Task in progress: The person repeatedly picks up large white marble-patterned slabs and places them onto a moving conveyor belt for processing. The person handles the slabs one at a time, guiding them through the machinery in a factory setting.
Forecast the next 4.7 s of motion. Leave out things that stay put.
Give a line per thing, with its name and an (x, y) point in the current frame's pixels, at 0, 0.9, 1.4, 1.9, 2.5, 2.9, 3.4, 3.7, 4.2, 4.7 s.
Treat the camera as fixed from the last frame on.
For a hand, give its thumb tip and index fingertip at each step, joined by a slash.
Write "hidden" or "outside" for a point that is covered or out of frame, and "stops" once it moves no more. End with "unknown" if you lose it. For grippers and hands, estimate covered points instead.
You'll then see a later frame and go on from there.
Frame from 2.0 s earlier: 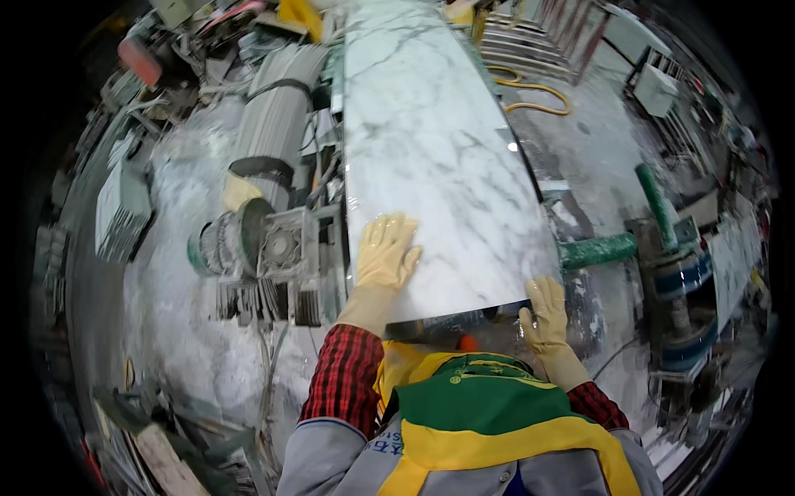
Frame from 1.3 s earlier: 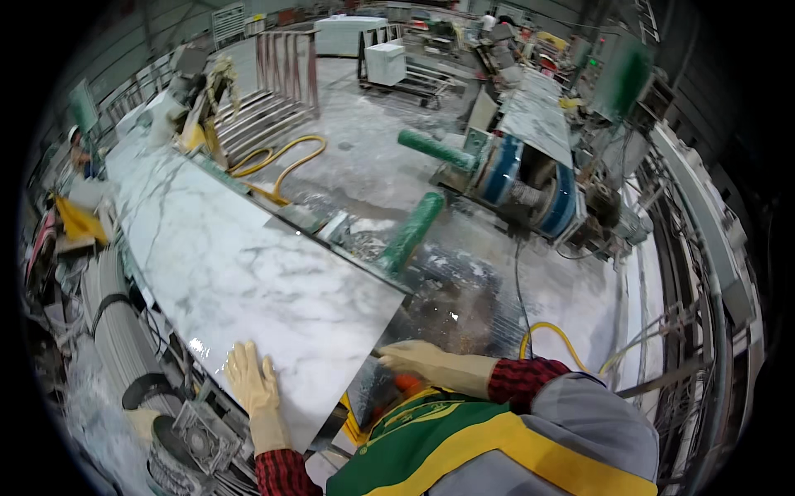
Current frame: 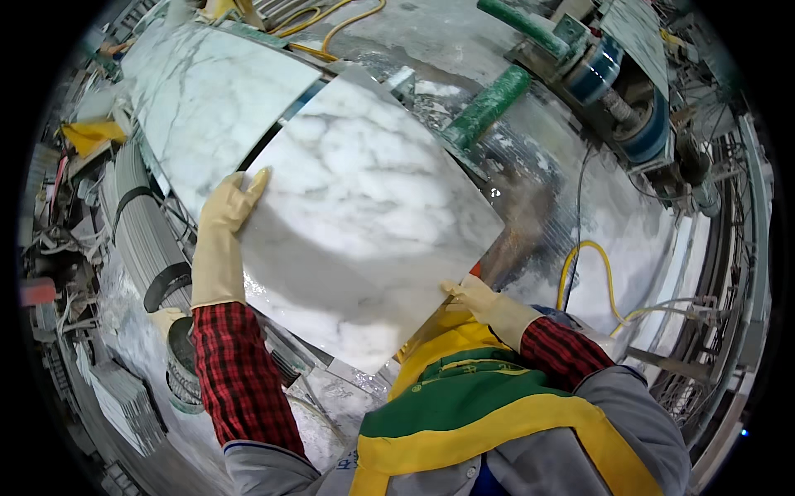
white marble slab with grey veins: (366, 217) (530, 111) (641, 116) (640, 112) (640, 66) stops
left hand: (260, 177)/(241, 177) (338, 186)/(320, 198) (531, 79)/(514, 92) (565, 76)/(547, 86) (573, 57)/(561, 66) (575, 57)/(561, 50) (576, 58)/(564, 46) (576, 57)/(564, 45) (573, 56)/(563, 44) (575, 52)/(566, 39)
right hand: (440, 285)/(447, 292) (560, 196)/(555, 180) (656, 152)/(652, 142) (638, 167)/(642, 167) (655, 146)/(649, 148) (650, 159)/(640, 164) (648, 151)/(639, 157) (647, 159)/(639, 165) (639, 163)/(632, 175) (638, 157)/(632, 164)

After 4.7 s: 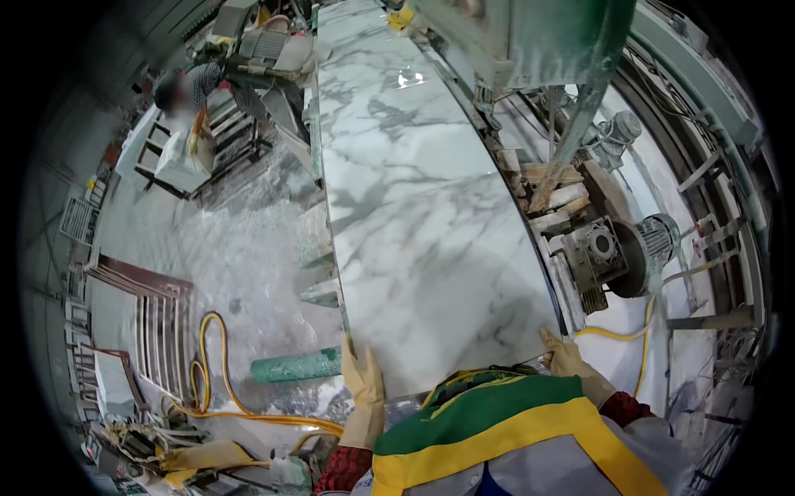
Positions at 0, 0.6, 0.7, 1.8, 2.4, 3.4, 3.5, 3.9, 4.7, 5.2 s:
white marble slab with grey veins: (437, 275) (440, 272) (439, 267) (437, 267) (433, 288) (411, 280) stops
left hand: (369, 349)/(345, 334) (411, 342)/(401, 315) (411, 342)/(402, 315) (390, 392)/(384, 372) (387, 399)/(378, 381) outside outside outside outside outside
right hand: (544, 334)/(543, 336) (514, 324)/(517, 298) (510, 323)/(513, 295) (403, 364)/(386, 344) (520, 320)/(509, 307) (508, 278)/(497, 264) (509, 275)/(499, 259) (468, 394)/(459, 382) outside outside

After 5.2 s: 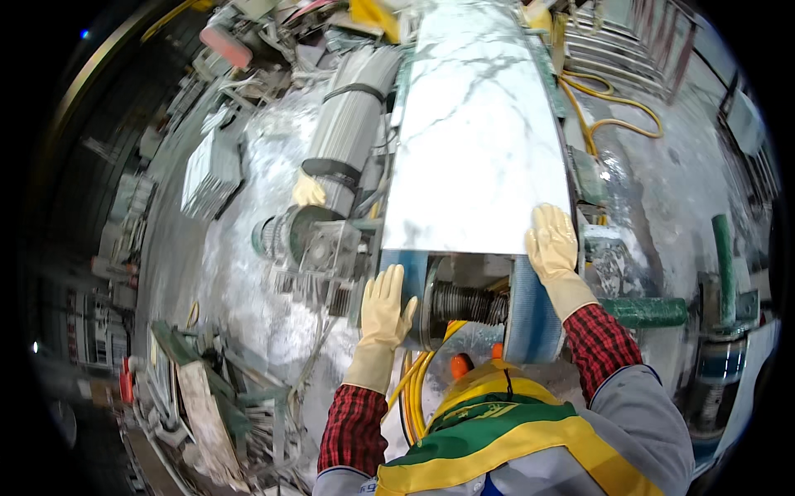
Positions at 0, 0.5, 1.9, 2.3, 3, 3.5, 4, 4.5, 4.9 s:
left hand: (412, 298)/(397, 267) (426, 241)/(421, 216) (424, 251)/(420, 229) (423, 254)/(419, 232) (421, 260)/(417, 238) (420, 263)/(417, 241) (411, 265)/(410, 245) (410, 269)/(409, 249) (410, 273)/(409, 253)
right hand: (532, 233)/(540, 209) (540, 240)/(545, 219) (540, 252)/(547, 231) (540, 255)/(547, 234) (539, 262)/(546, 240) (539, 265)/(546, 246) (532, 271)/(542, 248) (532, 274)/(541, 253) (533, 278)/(543, 257)

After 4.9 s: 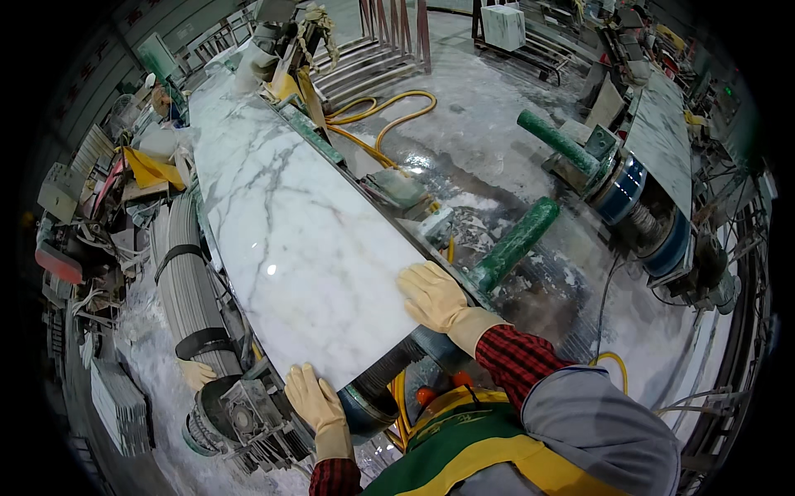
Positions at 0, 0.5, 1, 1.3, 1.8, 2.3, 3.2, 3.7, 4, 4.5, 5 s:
left hand: (321, 381)/(306, 368) (325, 377)/(307, 358) (318, 352)/(298, 333) (317, 347)/(297, 327) (320, 350)/(301, 329) (316, 354)/(299, 334) (320, 344)/(304, 326) (323, 346)/(309, 330) (322, 349)/(310, 332) (320, 351)/(312, 335) (322, 355)/(313, 338)
right hand: (409, 303)/(402, 283) (409, 304)/(399, 280) (390, 288)/(379, 261) (380, 276)/(368, 249) (353, 239)/(345, 218) (354, 246)/(349, 225) (441, 360)/(432, 327) (446, 361)/(436, 329) (449, 364)/(438, 334) (453, 364)/(442, 338) (457, 368)/(443, 343)

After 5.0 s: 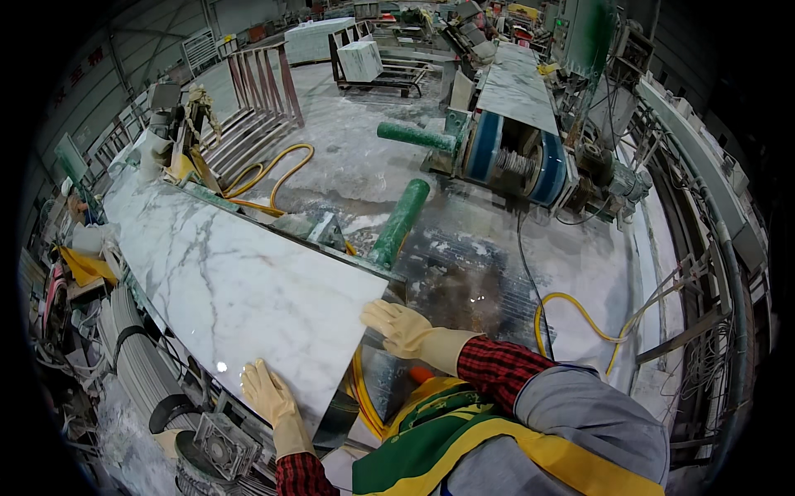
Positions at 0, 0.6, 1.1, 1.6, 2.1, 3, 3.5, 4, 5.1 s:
white marble slab with faint veins: (283, 314) (283, 314) (299, 323) (290, 327) (318, 336) (326, 312) (438, 197) (491, 198) (509, 161)
left hand: (270, 376)/(257, 363) (275, 379)/(261, 365) (282, 380)/(267, 366) (317, 394)/(298, 378) (323, 394)/(310, 372) (226, 354)/(222, 359) (338, 209)/(340, 233) (426, 183)/(425, 196) (456, 147)/(452, 155)
right hand: (387, 338)/(362, 318) (392, 340)/(369, 318) (376, 351)/(378, 351) (350, 355)/(353, 367) (398, 372)/(404, 386) (409, 356)/(407, 355) (525, 210)/(518, 206) (554, 188)/(551, 201) (556, 195)/(554, 203)

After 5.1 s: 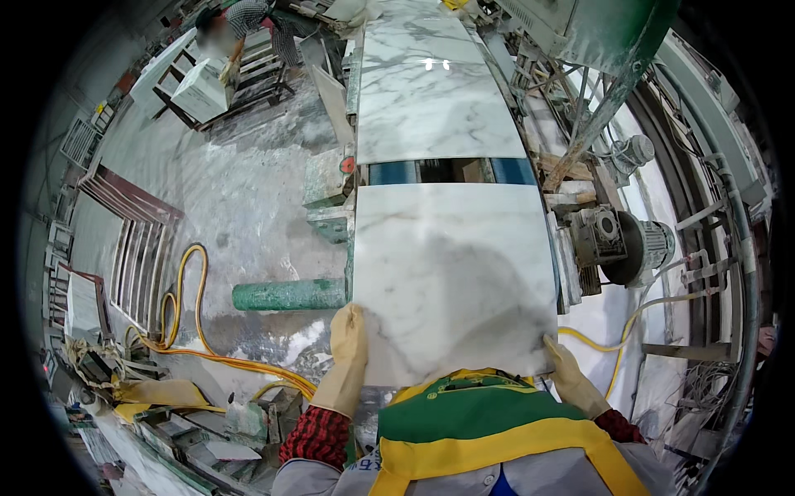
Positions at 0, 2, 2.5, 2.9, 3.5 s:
white marble slab with faint veins: (453, 275) (452, 232) (451, 218) (457, 211) (451, 213)
left hand: (355, 307)/(356, 303) (410, 272)/(405, 243) (420, 265)/(421, 240) (407, 281)/(409, 260) (380, 317)/(378, 294)
right hand: (543, 344)/(538, 336) (567, 292)/(562, 294) (504, 276)/(508, 245) (488, 271)/(489, 242) (408, 307)/(393, 292)

